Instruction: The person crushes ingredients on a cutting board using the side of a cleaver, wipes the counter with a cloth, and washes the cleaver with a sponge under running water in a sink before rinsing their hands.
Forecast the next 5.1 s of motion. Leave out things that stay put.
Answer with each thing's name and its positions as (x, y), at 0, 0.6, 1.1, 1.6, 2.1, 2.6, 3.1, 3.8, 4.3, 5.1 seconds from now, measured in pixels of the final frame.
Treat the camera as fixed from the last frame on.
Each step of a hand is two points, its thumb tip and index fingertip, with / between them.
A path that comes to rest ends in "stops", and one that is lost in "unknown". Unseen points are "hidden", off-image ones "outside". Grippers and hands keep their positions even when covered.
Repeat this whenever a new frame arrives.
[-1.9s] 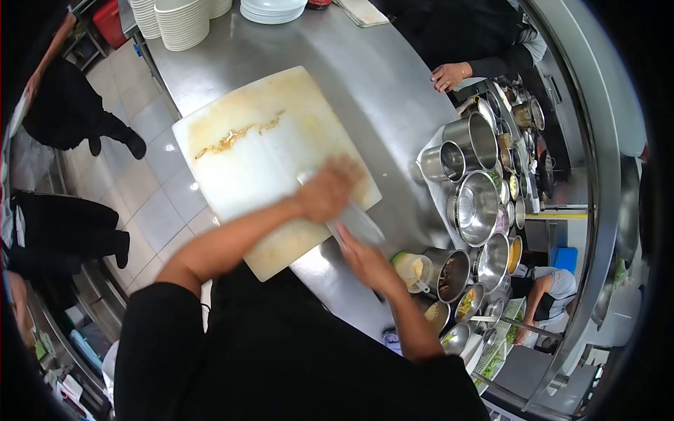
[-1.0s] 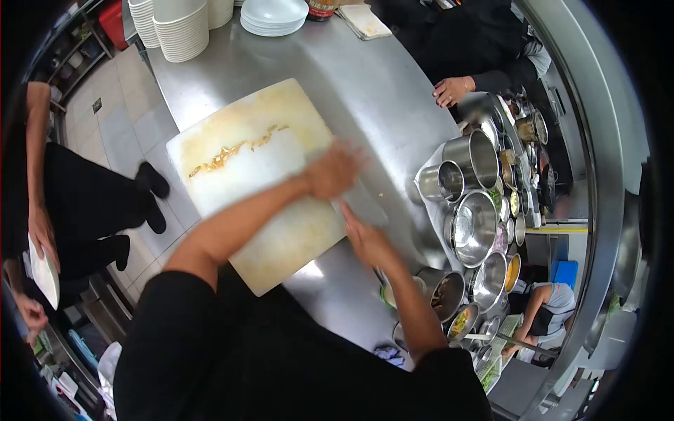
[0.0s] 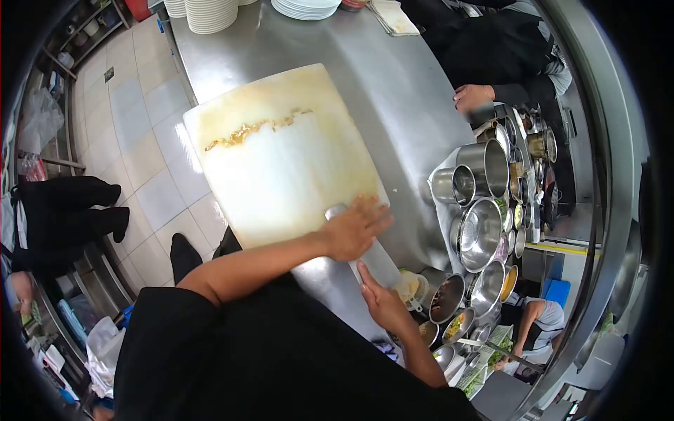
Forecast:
steel cleaver: (373, 258) (387, 228) (395, 244) (394, 240) (373, 181) (314, 172) stops
blue-purple cloth: (385, 348) (385, 348) (385, 348) (385, 348) (385, 348) (385, 348) (380, 349) (420, 143) (383, 142) (311, 300)
left hand: (369, 235)/(386, 211) (387, 210)/(402, 187) (394, 222)/(410, 199) (395, 215)/(410, 193) (359, 153)/(370, 116) (297, 232)/(299, 198) (277, 225)/(282, 187) (273, 223)/(269, 182) (268, 211)/(274, 183) (267, 218)/(280, 192)
right hand: (361, 283)/(360, 259) (378, 258)/(377, 234) (385, 273)/(385, 250) (383, 266)/(385, 241) (357, 199)/(364, 174) (294, 219)/(313, 184) (398, 358)/(395, 361) (415, 154)/(429, 138) (382, 160)/(380, 145) (307, 324)/(319, 315)

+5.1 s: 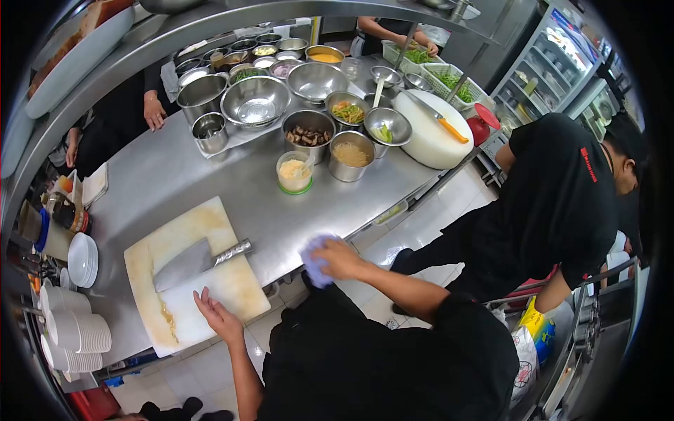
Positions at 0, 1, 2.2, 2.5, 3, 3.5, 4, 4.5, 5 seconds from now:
steel cleaver: (194, 262) (194, 262) (211, 204) (266, 200) (276, 212) (234, 221) (203, 225) (242, 239) (262, 214)
blue-purple cloth: (319, 260) (371, 191) stops
left hand: (213, 303)/(193, 291) (254, 290)/(231, 287) (249, 297)/(218, 290) (260, 224)/(233, 210) (261, 215)/(242, 198) (219, 225)/(201, 212) (189, 228)/(171, 216) (225, 245)/(204, 230) (246, 220)/(227, 204)
right hand: (323, 269)/(313, 258) (244, 261)/(227, 250) (249, 227)/(221, 210) (287, 218)/(270, 210) (295, 230)/(278, 224) (240, 238)/(223, 237) (210, 238)/(197, 239) (249, 256)/(232, 256) (271, 233)/(252, 232)

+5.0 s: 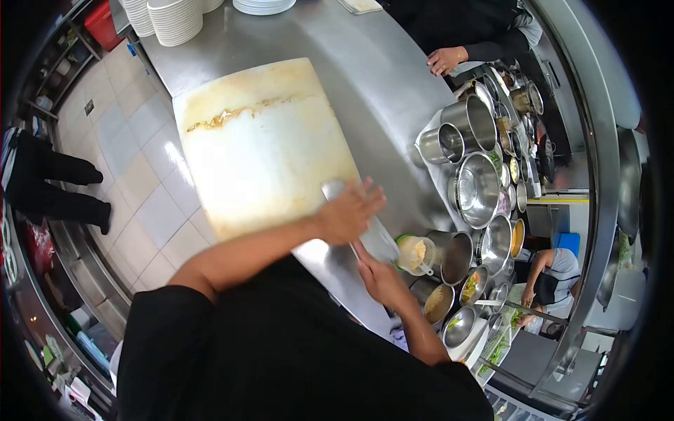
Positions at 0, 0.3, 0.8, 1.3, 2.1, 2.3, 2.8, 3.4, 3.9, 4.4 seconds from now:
steel cleaver: (372, 235) (367, 235) (383, 256) (356, 195) (371, 213) (388, 229) (383, 213) (382, 228) (380, 237) (358, 193)
left hand: (367, 225)/(381, 198) (366, 224)/(380, 198) (378, 244)/(394, 219) (350, 186)/(362, 159) (367, 203)/(380, 176) (388, 222)/(401, 197) (383, 202)/(397, 177) (378, 219)/(391, 194) (377, 227)/(388, 201) (354, 189)/(363, 159)
right hand: (360, 264)/(356, 238) (356, 265)/(355, 240) (368, 283)/(367, 259) (347, 225)/(342, 202) (358, 242)/(356, 216) (373, 258)/(373, 234) (373, 237)/(374, 214) (370, 260)/(368, 238) (368, 269)/(365, 243) (351, 222)/(344, 198)

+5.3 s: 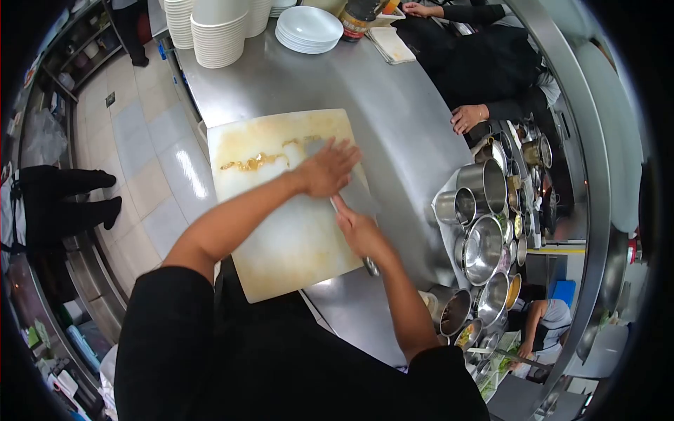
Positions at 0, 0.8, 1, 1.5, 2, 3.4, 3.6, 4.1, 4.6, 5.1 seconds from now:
steel cleaver: (351, 191) (370, 231) (357, 188) (349, 182) (316, 191) (287, 205) (300, 238) (330, 249) (332, 257) (292, 211)
stained white cutting board: (291, 201) (291, 201) (291, 201) (291, 201) (291, 201) (291, 201) (291, 201) (298, 195) (306, 192) (306, 192)
left hand: (348, 178)/(360, 153) (369, 222)/(382, 197) (357, 177)/(368, 153) (348, 175)/(359, 150) (312, 172)/(322, 144) (283, 191)/(297, 162) (295, 221)/(309, 191) (231, 208)/(240, 198) (315, 241)/(309, 204) (283, 188)/(287, 156)
right hand: (340, 217)/(338, 196) (358, 259)/(357, 235) (350, 215)/(346, 193) (343, 213)/(338, 190) (306, 219)/(302, 195) (268, 238)/(269, 214) (283, 266)/(283, 240) (324, 285)/(323, 260) (323, 287)/(320, 264) (281, 242)/(278, 218)

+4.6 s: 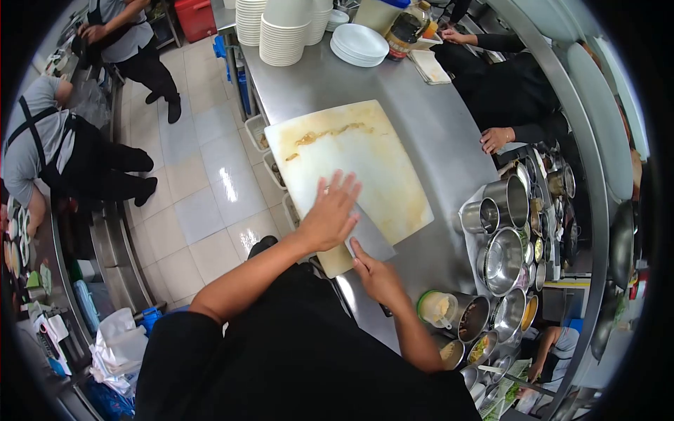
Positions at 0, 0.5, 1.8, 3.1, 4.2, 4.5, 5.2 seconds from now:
steel cleaver: (368, 236) (337, 189) (315, 219) (351, 226) (373, 175) (397, 194) (414, 192)
left hand: (355, 217)/(354, 182) (331, 169)/(337, 143) (316, 204)/(327, 177) (344, 210)/(353, 183) (367, 160)/(372, 137) (390, 184)/(398, 161) (413, 184)/(419, 163)
right hand: (356, 262)/(356, 242) (324, 213)/(323, 194) (293, 238)/(299, 217) (336, 248)/(334, 223) (365, 196)/(362, 177) (387, 208)/(385, 189) (409, 214)/(405, 197)

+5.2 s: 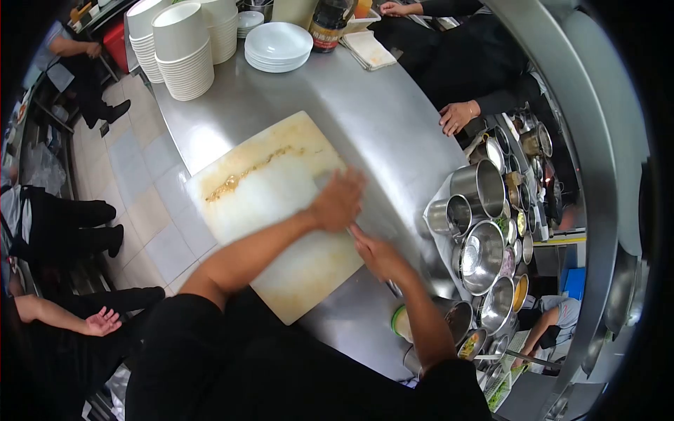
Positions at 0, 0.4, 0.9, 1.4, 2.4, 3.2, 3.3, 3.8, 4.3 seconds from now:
steel cleaver: (361, 217) (351, 193) (357, 205) (373, 228) (379, 201) (374, 187) (378, 195) (358, 202) (363, 200)
left hand: (359, 206)/(363, 178) (349, 178)/(352, 152) (353, 190)/(357, 163) (371, 215)/(374, 189) (374, 187)/(376, 163) (368, 175)/(372, 151) (373, 181)/(375, 157) (355, 188)/(356, 161) (352, 174)/(354, 147)
right hand: (358, 246)/(352, 225) (346, 218)/(342, 198) (352, 228)/(346, 207) (368, 251)/(361, 228) (372, 227)/(366, 207) (370, 216)/(366, 197) (371, 220)/(366, 199) (352, 229)/(348, 207) (357, 220)/(355, 201)

